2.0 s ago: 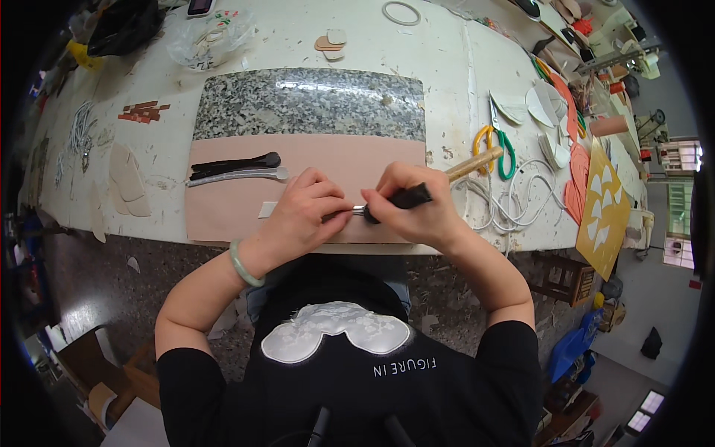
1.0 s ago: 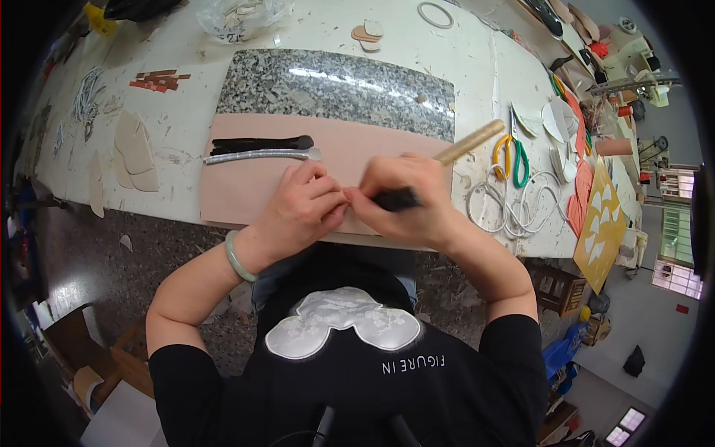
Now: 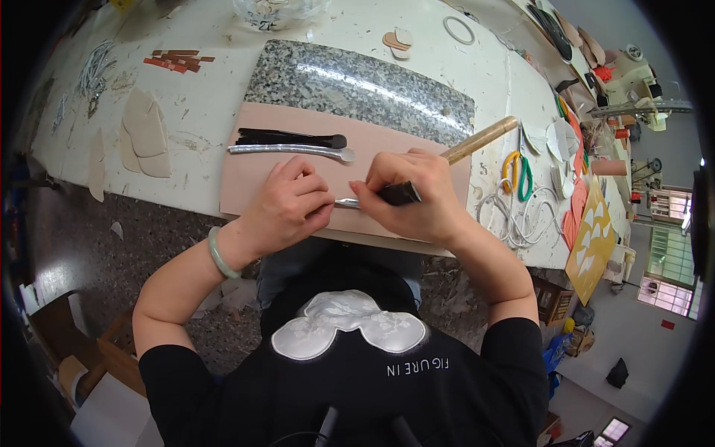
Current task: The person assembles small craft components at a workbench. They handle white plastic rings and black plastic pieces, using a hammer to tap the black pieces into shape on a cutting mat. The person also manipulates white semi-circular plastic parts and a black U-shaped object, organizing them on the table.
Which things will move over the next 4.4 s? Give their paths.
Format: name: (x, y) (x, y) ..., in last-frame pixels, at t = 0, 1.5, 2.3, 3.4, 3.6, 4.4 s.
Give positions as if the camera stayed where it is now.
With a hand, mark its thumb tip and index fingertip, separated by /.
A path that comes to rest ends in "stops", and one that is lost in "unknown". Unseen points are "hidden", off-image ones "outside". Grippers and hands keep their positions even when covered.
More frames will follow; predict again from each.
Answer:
wooden-handled hammer: (450, 156) (377, 144) (528, 157) (521, 147) stops
thin white tape ring: (458, 30) (458, 30) (458, 30) (498, 64) (486, 126) (449, 142)
silver strip: (346, 203) hidden (300, 157) (422, 130) (426, 135) (426, 135)
silver strip: (290, 149) (290, 149) (293, 148) (404, 134) (392, 141) (392, 141)
black strip with rounded end: (290, 134) (290, 134) (305, 136) (367, 177) (428, 165) (428, 165)
black strip with rounded end: (288, 141) (288, 141) (299, 140) (377, 151) (396, 155) (396, 155)
left hand: (325, 208)/(328, 202) (257, 165)/(262, 143) (284, 164)/(278, 141) (364, 181)/(396, 163) (398, 146)/(424, 117) (438, 168)/(446, 154)
right hand: (355, 186)/(375, 193) (297, 177)/(315, 183) (487, 113)/(500, 120) (537, 85)/(526, 75) (530, 155)/(522, 143) (476, 184)/(466, 171)

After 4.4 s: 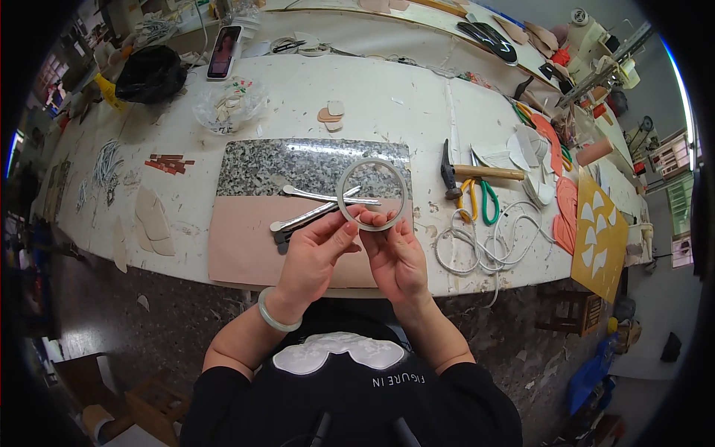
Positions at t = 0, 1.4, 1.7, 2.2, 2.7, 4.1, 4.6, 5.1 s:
thin white tape ring: (372, 194) (423, 270) (441, 263) (390, 276) (408, 287) (441, 276) (416, 285) (423, 282)
silver strip: (327, 198) (333, 197) (344, 220) (366, 265) (356, 269) (382, 262) (302, 230) (238, 201)
left hand: (349, 222)/(360, 207) (296, 197)/(291, 190) (305, 222)/(304, 219) (305, 271)/(304, 263) (322, 277)/(321, 272) (376, 266)/(383, 260) (272, 191)/(272, 179) (282, 233)/(272, 228)
right hand: (400, 225)/(384, 216) (382, 243)/(379, 228) (393, 245)/(394, 226) (339, 274)/(345, 260) (359, 275)/(366, 263) (393, 267)/(391, 258) (367, 258)/(365, 243) (383, 249)/(376, 230)

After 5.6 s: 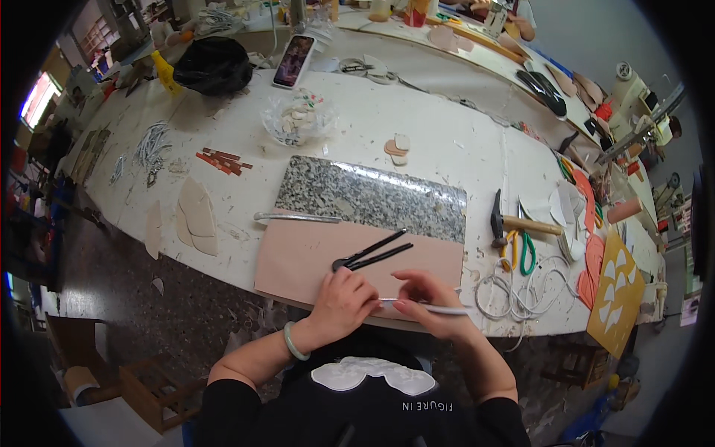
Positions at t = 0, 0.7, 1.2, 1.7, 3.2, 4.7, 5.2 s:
thin white tape ring: (445, 310) (428, 321) (456, 317) (493, 299) (462, 317) (452, 306) (469, 310)
silver strip: (385, 302) (399, 297) (413, 297) (436, 294) (291, 230) stops
black strip with rounded end: (378, 258) (378, 258) (378, 258) (378, 258) (379, 261) (389, 287) (401, 289)
left hand: (378, 304)/(370, 298) (370, 302)/(370, 297) (385, 316)/(406, 300) (416, 333)/(429, 295) (353, 269)/(344, 257) (362, 289)/(373, 286) (370, 296)/(412, 287)
right hand: (401, 303)/(396, 279) (388, 307)/(398, 293) (425, 298)/(426, 293) (459, 294)/(460, 289) (428, 294)/(429, 284) (417, 294)/(419, 289) (435, 296)/(436, 290)

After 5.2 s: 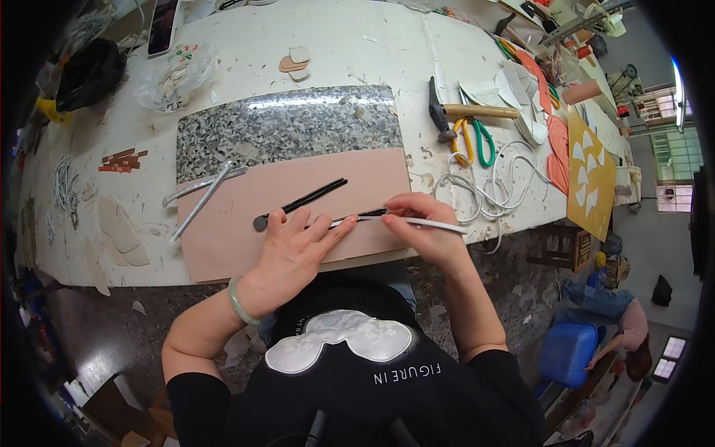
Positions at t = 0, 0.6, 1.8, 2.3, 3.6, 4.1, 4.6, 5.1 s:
thin white tape ring: (432, 225) (441, 237) (346, 200) (372, 203) (416, 243) (392, 193) (428, 52) (430, 70)
silver strip: (201, 201) (201, 201) (201, 201) (201, 201) (201, 201) (201, 201) (214, 185) hidden
black strip with rounded end: (344, 221) (297, 235) (203, 196) (203, 196) (203, 196) (203, 196) (210, 181) (204, 189)
black strip with rounded end: (303, 202) (303, 202) (271, 216) (299, 203) (213, 166) (191, 200) (206, 187) (210, 191)
left hand: (311, 242)/(355, 216) (369, 223)/(375, 212) (264, 221)/(261, 216) (282, 227)/(307, 200) (221, 166)/(212, 149) (357, 222)/(358, 212) (219, 207)/(201, 183) (203, 209)/(197, 198)
right hand: (386, 218)/(386, 211) (387, 222)/(388, 214) (293, 206)/(289, 187) (324, 191)/(324, 183) (350, 220)/(335, 205) (421, 131)/(376, 116) (398, 64)/(420, 62) (440, 59)/(451, 59)

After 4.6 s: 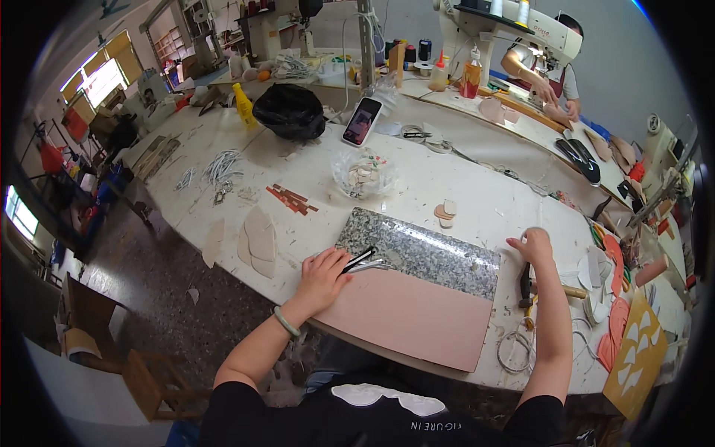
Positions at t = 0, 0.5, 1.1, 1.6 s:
thin white tape ring: (535, 234) (533, 248) stops
black strip with rounded end: (355, 259) (347, 261) (388, 267) (397, 274)
black strip with rounded end: (357, 261) (354, 266) (390, 272) (395, 281)
green and yellow scissors: (545, 300) (545, 300) (539, 306) (564, 306)
left hand: (351, 279)/(349, 257) (339, 273)/(339, 264) (379, 282)/(380, 260) (385, 294)/(379, 261)
right hand: (512, 238)/(528, 240) (543, 241)/(551, 242) (536, 314)/(548, 312) (563, 316)/(573, 295)

